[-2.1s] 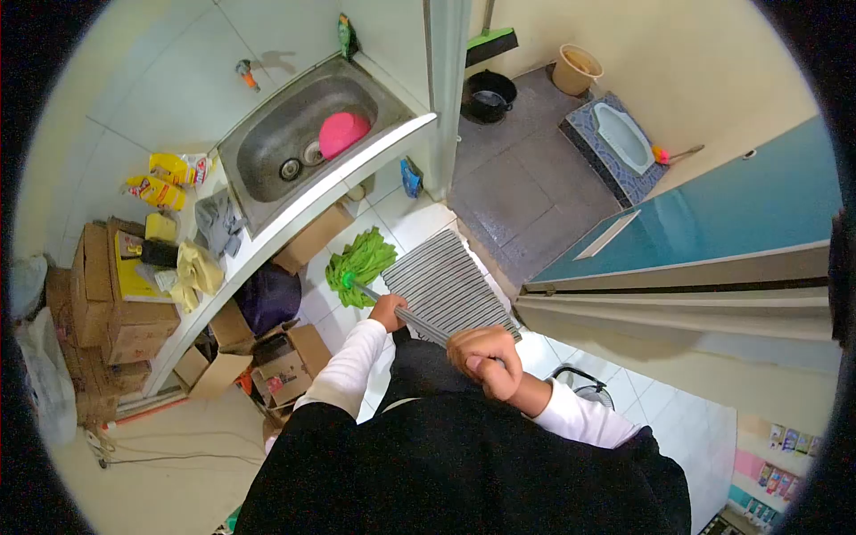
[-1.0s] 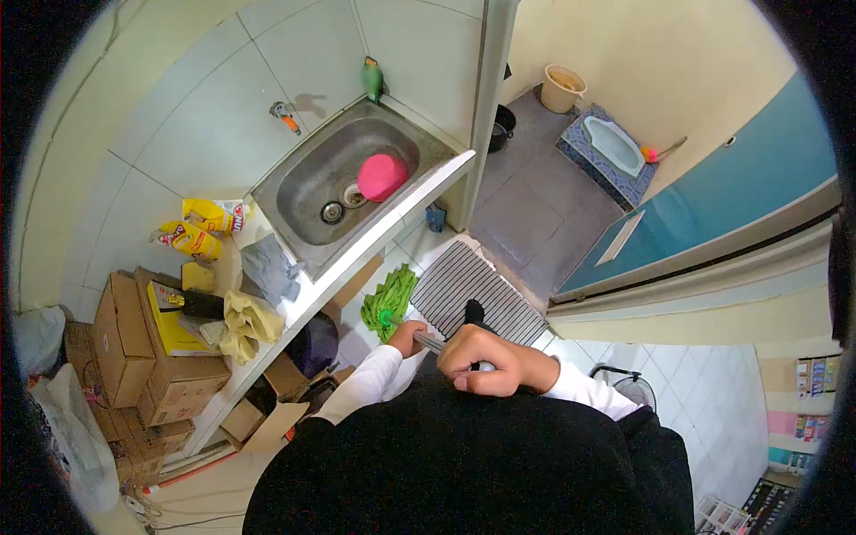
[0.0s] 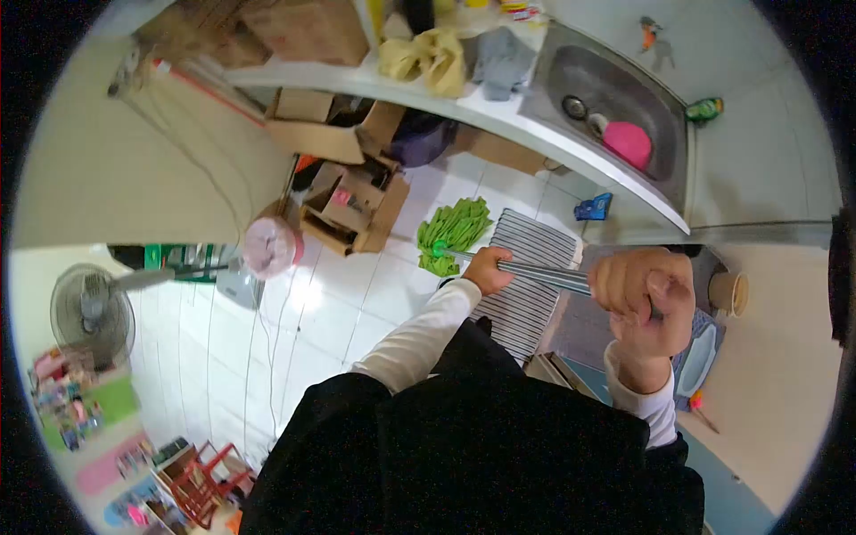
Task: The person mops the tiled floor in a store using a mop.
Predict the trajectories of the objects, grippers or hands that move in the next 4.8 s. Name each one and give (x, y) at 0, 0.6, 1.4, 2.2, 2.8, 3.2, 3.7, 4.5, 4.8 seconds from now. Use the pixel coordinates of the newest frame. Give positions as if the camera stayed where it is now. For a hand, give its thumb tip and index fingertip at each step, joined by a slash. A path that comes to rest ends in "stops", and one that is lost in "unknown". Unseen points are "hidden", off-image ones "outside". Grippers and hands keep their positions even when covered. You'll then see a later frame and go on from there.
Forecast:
green strip mop with metal handle: (444, 247) (301, 347) (271, 358) (284, 385) (347, 405) (257, 429) (230, 424) (412, 510) (402, 507)
left hand: (511, 275)/(509, 263) (376, 344)/(371, 342) (375, 358)/(374, 347) (383, 375)/(378, 369) (444, 401)/(440, 394) (335, 424)/(330, 422) (291, 423)/(286, 420) (452, 506)/(444, 500) (442, 502)/(433, 496)
right hand: (660, 272)/(640, 319) (396, 397)/(408, 392) (281, 512)/(303, 501) (359, 516)/(381, 508) outside outside (269, 522)/(276, 516) outside outside

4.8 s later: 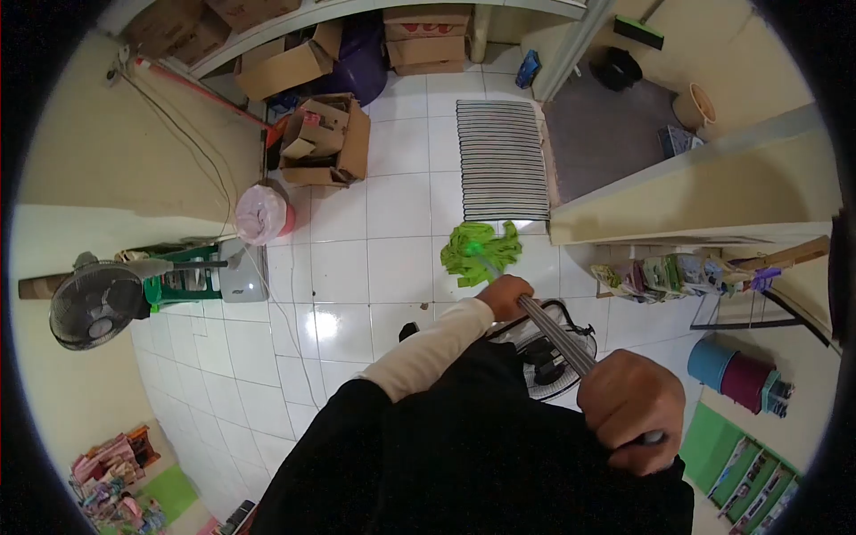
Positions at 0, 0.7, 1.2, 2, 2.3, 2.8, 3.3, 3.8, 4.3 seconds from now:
green strip mop with metal handle: (476, 250) (415, 272) (539, 300) (551, 371) (617, 337) (621, 259) (626, 227) (620, 240) (592, 244)
left hand: (537, 305)/(521, 303) (463, 333)/(450, 328) (535, 347)/(529, 343) (556, 398)/(553, 390) (589, 366)/(580, 360) (555, 312)/(570, 283) (571, 285)/(570, 278) (530, 266)/(522, 277) (460, 272)/(451, 270)
right hand: (611, 454)/(640, 425) (468, 515)/(478, 506) (499, 497)/(514, 498) (661, 519)/(641, 526) (601, 495)/(609, 495) (531, 312)/(539, 326) (520, 267)/(529, 281) (445, 267)/(458, 269) (537, 249)/(545, 268)

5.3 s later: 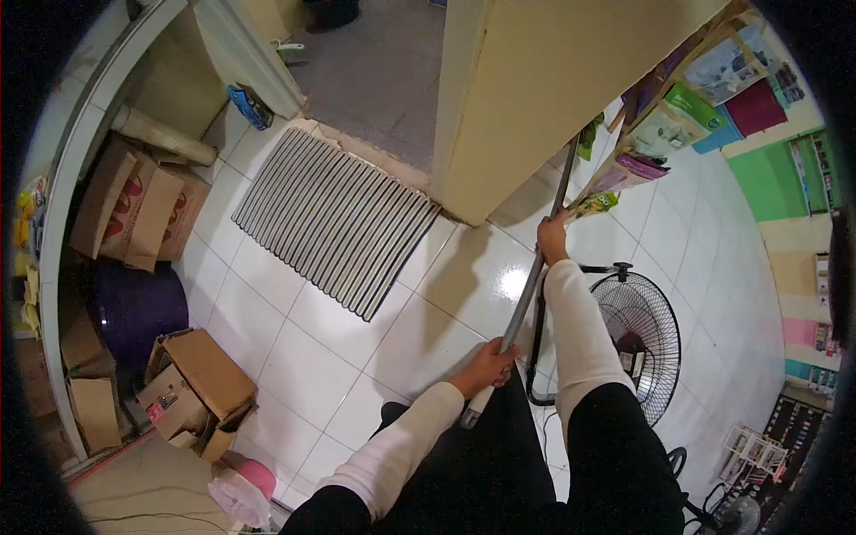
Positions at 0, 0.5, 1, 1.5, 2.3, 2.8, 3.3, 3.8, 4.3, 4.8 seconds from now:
green strip mop with metal handle: (570, 163) (536, 208) (554, 203) (558, 187) (550, 219) (586, 165) (563, 488) hidden hidden hidden
left hand: (522, 346)/(514, 353) (380, 528)/(373, 528) (443, 514)/(439, 519) (463, 442)/(460, 452) outside (461, 484)/(459, 498) unknown
right hand: (546, 219)/(560, 205) (434, 385)/(461, 366) (487, 348)/(511, 326) (504, 291)/(527, 270) (439, 429)/(468, 401) (502, 309)/(525, 285) outside unknown

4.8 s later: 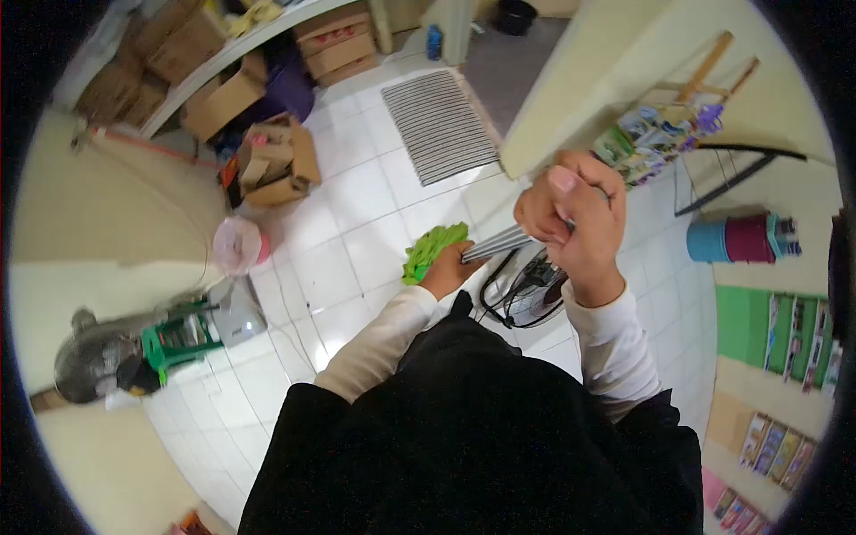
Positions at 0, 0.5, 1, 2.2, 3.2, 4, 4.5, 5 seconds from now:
green strip mop with metal handle: (425, 263) (339, 374) (379, 387) (410, 503) (477, 435) (373, 518) (329, 490) (311, 471)
left hand: (486, 260)/(479, 262) (399, 355)/(395, 348) (435, 348)/(427, 344) (464, 433)/(458, 434) (525, 364)/(518, 366) (427, 456)/(421, 454) (394, 426)/(389, 425) (372, 402)/(370, 405)
right hand: (559, 175)/(569, 215) (360, 452)/(381, 441) (476, 440)/(491, 436) outside/(533, 518) (581, 523)/(590, 514) outside/(465, 534) outside outside

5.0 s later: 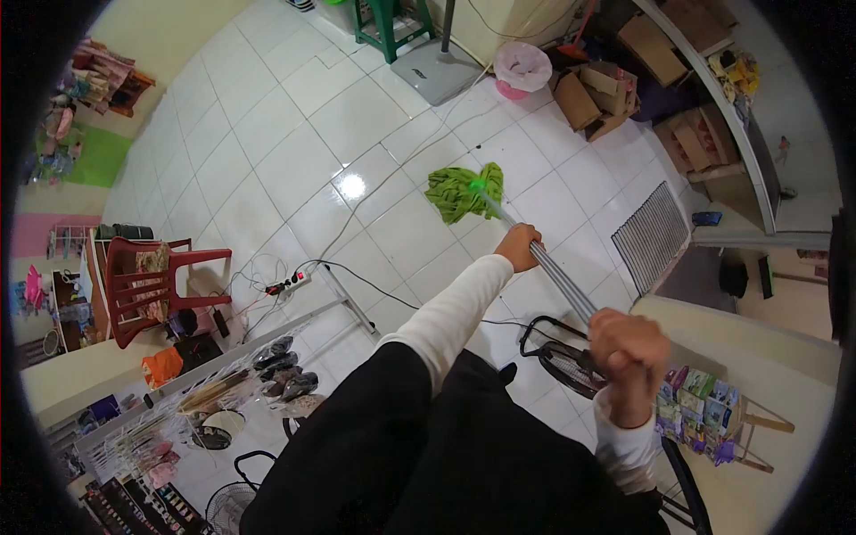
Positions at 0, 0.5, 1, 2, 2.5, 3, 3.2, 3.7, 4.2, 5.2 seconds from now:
green strip mop with metal handle: (479, 189) (423, 363) (499, 483) (383, 520) (440, 515) (590, 519) (617, 518) (613, 516) (528, 517) (606, 528)
left hand: (540, 251)/(533, 249) (497, 362)/(490, 359) (591, 462)/(592, 454) (449, 489)/(444, 484) (470, 488)/(466, 485) (578, 516)/(573, 512) (598, 519)/(592, 513) (597, 514)/(592, 509) (514, 491)/(507, 490) (590, 528)/(589, 526)
right hand: (611, 362)/(619, 367) (631, 452)/(624, 459) outside outside outside outside outside outside outside outside

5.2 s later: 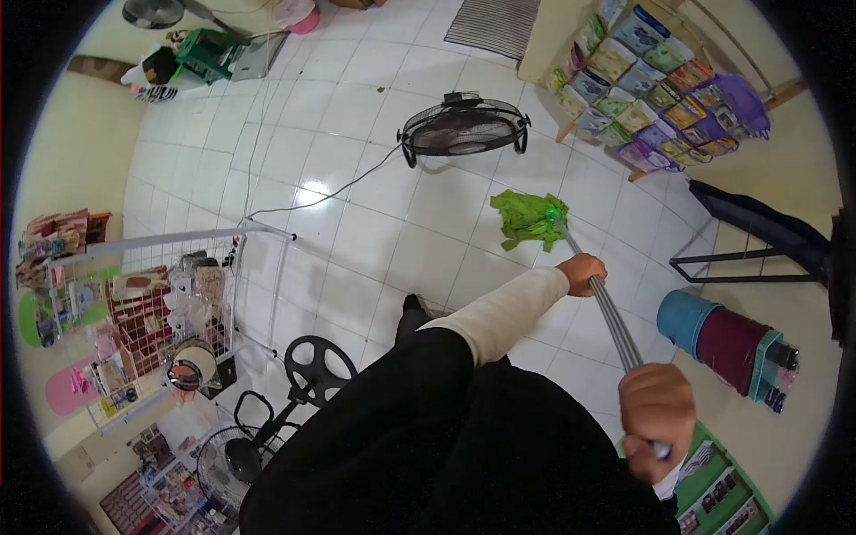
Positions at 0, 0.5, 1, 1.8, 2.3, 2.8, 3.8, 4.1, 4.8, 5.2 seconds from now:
green strip mop with metal handle: (552, 217) (334, 268) (225, 270) (219, 380) (190, 330) (171, 325) (212, 279) (215, 268) (229, 289) (218, 276)
left hand: (599, 288)/(591, 284) (459, 304)/(460, 289) (327, 288)/(324, 284) (310, 365)/(302, 360) (264, 327)/(260, 315) (244, 315)/(238, 309) (297, 312)/(289, 314) (284, 298)/(274, 300) (329, 329)/(316, 329) (283, 304)/(269, 304)
right hand: (624, 441)/(657, 435) (482, 488)/(519, 462) (235, 398)/(269, 397) (240, 483)/(258, 470) (218, 398)/(227, 396) (177, 389)/(186, 389) (289, 370)/(296, 356) (277, 347)/(282, 335) (343, 391)/(351, 373) (286, 351)/(292, 339)

